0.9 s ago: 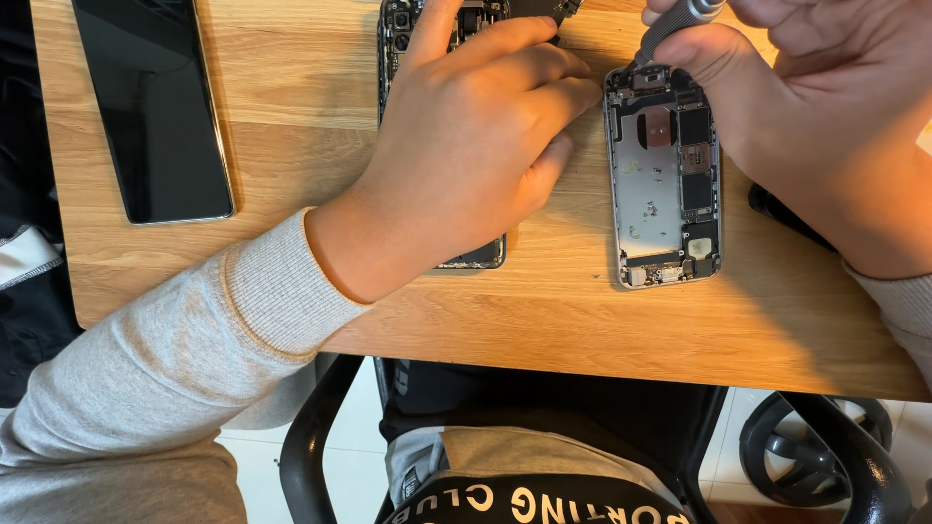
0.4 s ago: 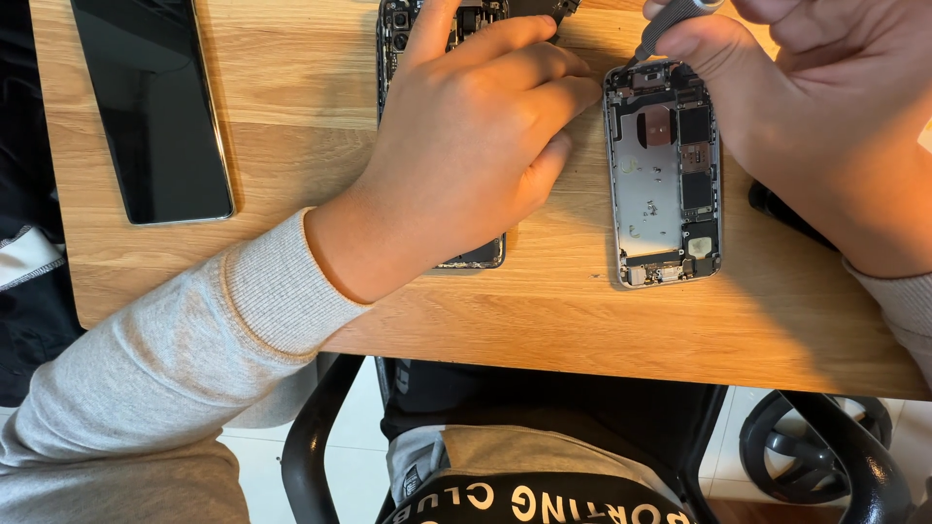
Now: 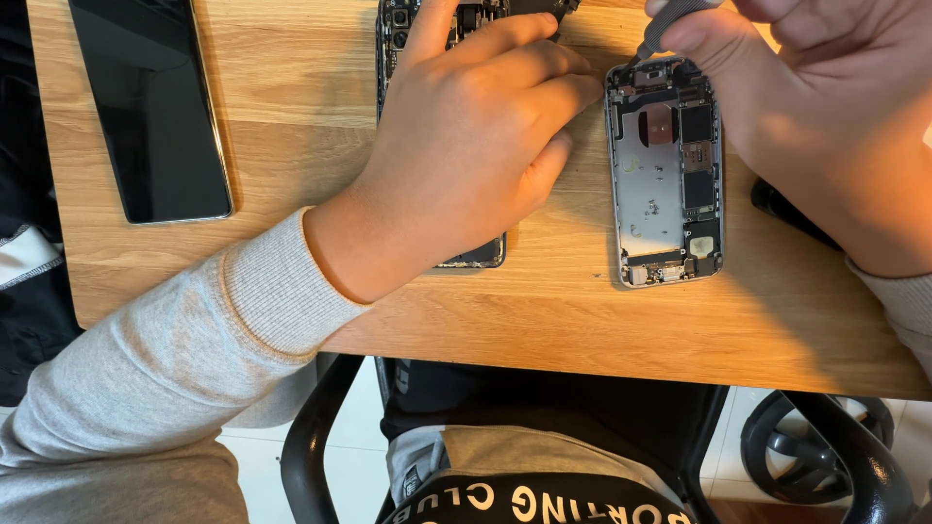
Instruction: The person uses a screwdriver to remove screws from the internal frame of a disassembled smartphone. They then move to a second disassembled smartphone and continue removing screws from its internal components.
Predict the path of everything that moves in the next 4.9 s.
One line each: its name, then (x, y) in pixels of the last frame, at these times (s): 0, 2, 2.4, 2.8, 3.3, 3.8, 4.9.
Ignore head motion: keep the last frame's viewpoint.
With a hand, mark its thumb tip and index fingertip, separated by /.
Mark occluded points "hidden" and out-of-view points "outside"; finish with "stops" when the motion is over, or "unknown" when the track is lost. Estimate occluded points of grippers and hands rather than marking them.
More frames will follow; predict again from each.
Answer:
gray precision screwdriver: (670, 20) hidden (671, 32) (660, 31) (763, 13) (681, 24) (665, 28)
left hand: (566, 117)/(585, 97) (560, 122)/(608, 110) (561, 117)/(608, 110) (560, 130)/(608, 106) (555, 110)/(607, 112) (553, 118)/(588, 138) (557, 116)/(611, 121)

